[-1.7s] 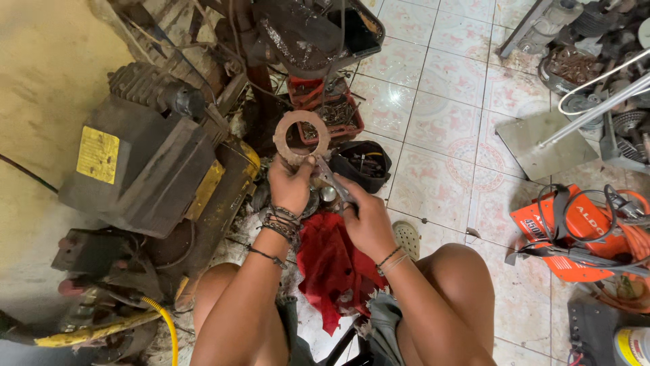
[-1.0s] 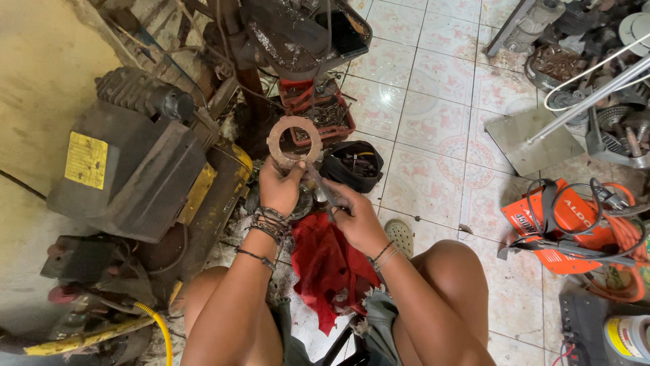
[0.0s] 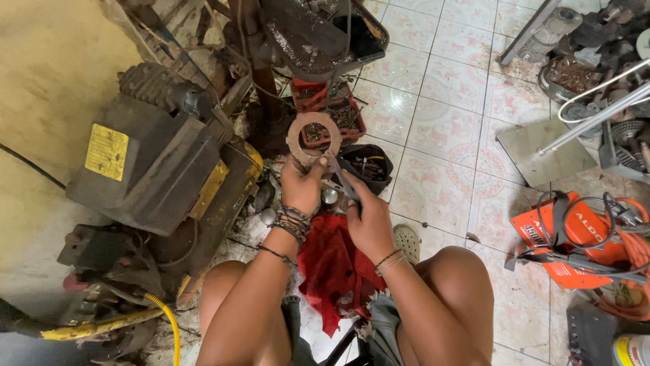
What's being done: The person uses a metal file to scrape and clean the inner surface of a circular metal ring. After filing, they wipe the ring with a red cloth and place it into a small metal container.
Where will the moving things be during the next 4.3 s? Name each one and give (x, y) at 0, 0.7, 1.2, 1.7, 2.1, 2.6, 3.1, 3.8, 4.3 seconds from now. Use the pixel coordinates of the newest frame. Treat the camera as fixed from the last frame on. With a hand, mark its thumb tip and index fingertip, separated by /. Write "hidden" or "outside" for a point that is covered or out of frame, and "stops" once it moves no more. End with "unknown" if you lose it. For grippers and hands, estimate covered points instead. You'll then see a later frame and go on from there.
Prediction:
brown notched ring plate: (313, 139) (313, 142) (307, 145) (308, 137) (305, 138) (305, 138) (303, 137) (298, 138) (306, 145)
left hand: (320, 160)/(316, 155) (321, 160)/(320, 158) (312, 161)/(310, 157) (311, 155)/(312, 150) (312, 158)/(307, 152) (306, 156)/(306, 152) (306, 158)/(302, 154) (299, 157)/(299, 150) (307, 159)/(309, 152)

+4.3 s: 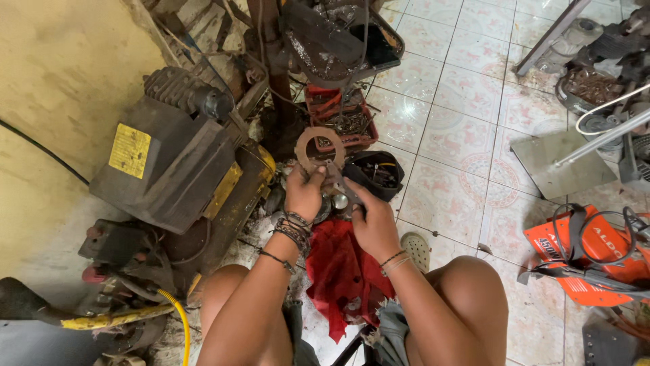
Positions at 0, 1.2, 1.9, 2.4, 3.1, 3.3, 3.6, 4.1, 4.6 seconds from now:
brown notched ring plate: (320, 150) (316, 150) (332, 155) (329, 159) (305, 147) (306, 132) (314, 155) (316, 155) (322, 155)
long thin metal file: (346, 191) (350, 191) (341, 184) (346, 186) (378, 172) (375, 169) (351, 182) (336, 178) (339, 179)
left hand: (320, 164)/(322, 158) (313, 167)/(312, 163) (323, 171)/(323, 172) (320, 174)/(320, 174) (299, 165)/(301, 161) (311, 153)/(312, 147) (321, 170)/(314, 162) (323, 176)/(320, 172) (328, 177)/(322, 170)
right hand: (358, 210)/(345, 180) (362, 212)/(348, 182) (354, 207)/(344, 179) (359, 204)/(350, 177) (378, 156)/(358, 157) (382, 154)/(355, 155) (356, 167)/(330, 185) (347, 179)/(337, 204) (352, 183)/(344, 208)

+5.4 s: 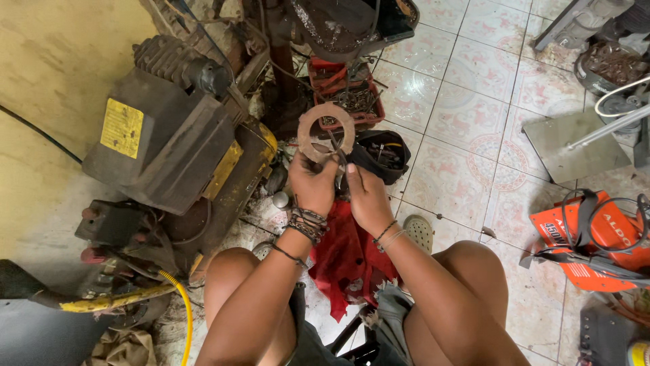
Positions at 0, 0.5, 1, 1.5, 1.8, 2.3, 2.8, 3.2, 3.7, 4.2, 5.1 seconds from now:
brown notched ring plate: (326, 132) (325, 130) (326, 134) (322, 133) (321, 130) (310, 127) (316, 129) (317, 128) (313, 128) (309, 125) (305, 126)
long thin metal file: (342, 160) (358, 159) (343, 158) (340, 155) (341, 158) (337, 159) (332, 152) (333, 151) (331, 151) (329, 150) (325, 149)
left hand: (335, 158)/(326, 150) (331, 155)/(323, 147) (335, 155)/(327, 149) (333, 153)/(319, 144) (331, 151)/(319, 141) (321, 146)/(307, 137) (326, 150)/(313, 141) (327, 148)/(312, 137) (325, 152)/(308, 138) (323, 150)/(303, 134) (320, 150)/(302, 134)
right hand: (355, 165)/(348, 190) (366, 169)/(354, 160) (355, 182)/(347, 154) (357, 185)/(340, 152) (358, 187)/(345, 158) (357, 185)/(338, 155) (356, 188)/(336, 158) (356, 187)/(337, 156) (353, 186)/(335, 154) (350, 185)/(332, 157) (346, 184)/(328, 157)

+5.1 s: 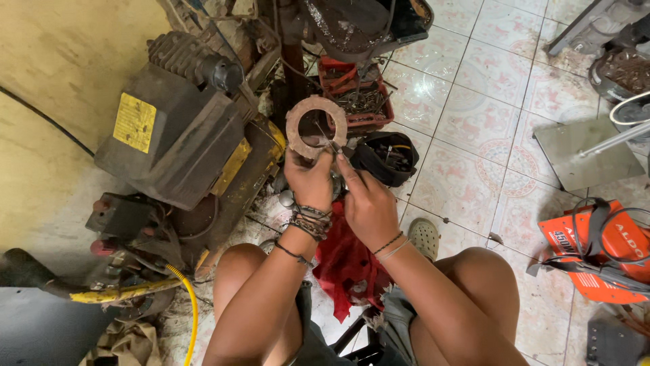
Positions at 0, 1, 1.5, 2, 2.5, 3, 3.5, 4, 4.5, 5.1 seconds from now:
brown notched ring plate: (316, 126) (323, 129) (302, 121) (315, 125) (314, 123) (308, 123) (301, 120) (305, 122) (304, 123) (315, 126)
left hand: (330, 151)/(312, 134) (335, 154)/(316, 139) (315, 141)/(296, 130) (328, 149)/(310, 131) (327, 147)/(307, 130) (322, 147)/(301, 130) (316, 141)/(297, 130) (318, 143)/(300, 135) (319, 143)/(300, 135) (328, 148)/(307, 134)

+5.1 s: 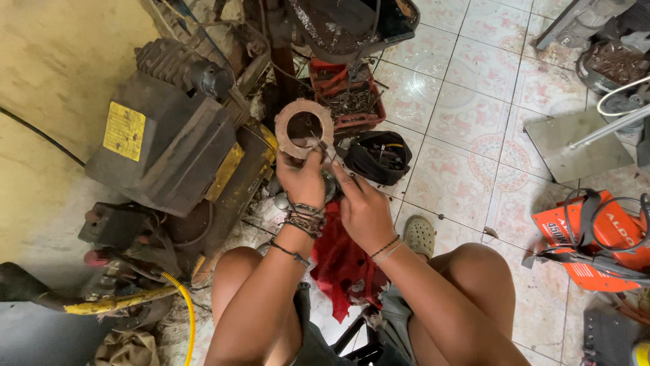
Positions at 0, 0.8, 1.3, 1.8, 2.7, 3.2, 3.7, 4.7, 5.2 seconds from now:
brown notched ring plate: (305, 129) (316, 130) (272, 119) (310, 123) (313, 120) (315, 124) (322, 128) (328, 126) (321, 127)
long thin metal file: (328, 158) (335, 155) (330, 169) (339, 151) (343, 156) (342, 156) (345, 154) (353, 147) (347, 149)
left hand: (318, 150)/(298, 137) (325, 153)/(312, 141) (285, 141)/(267, 129) (305, 146)/(306, 144) (316, 142)/(312, 137) (322, 144)/(316, 139) (326, 147)/(322, 140) (330, 149)/(328, 144) (325, 147)/(324, 145)
right hand: (352, 192)/(334, 164) (355, 193)/(341, 162) (354, 200)/(335, 174) (365, 181)/(345, 156) (362, 181)/(345, 155) (362, 182)/(346, 157) (361, 179)/(346, 151) (371, 173)/(355, 148) (368, 177)/(350, 151)

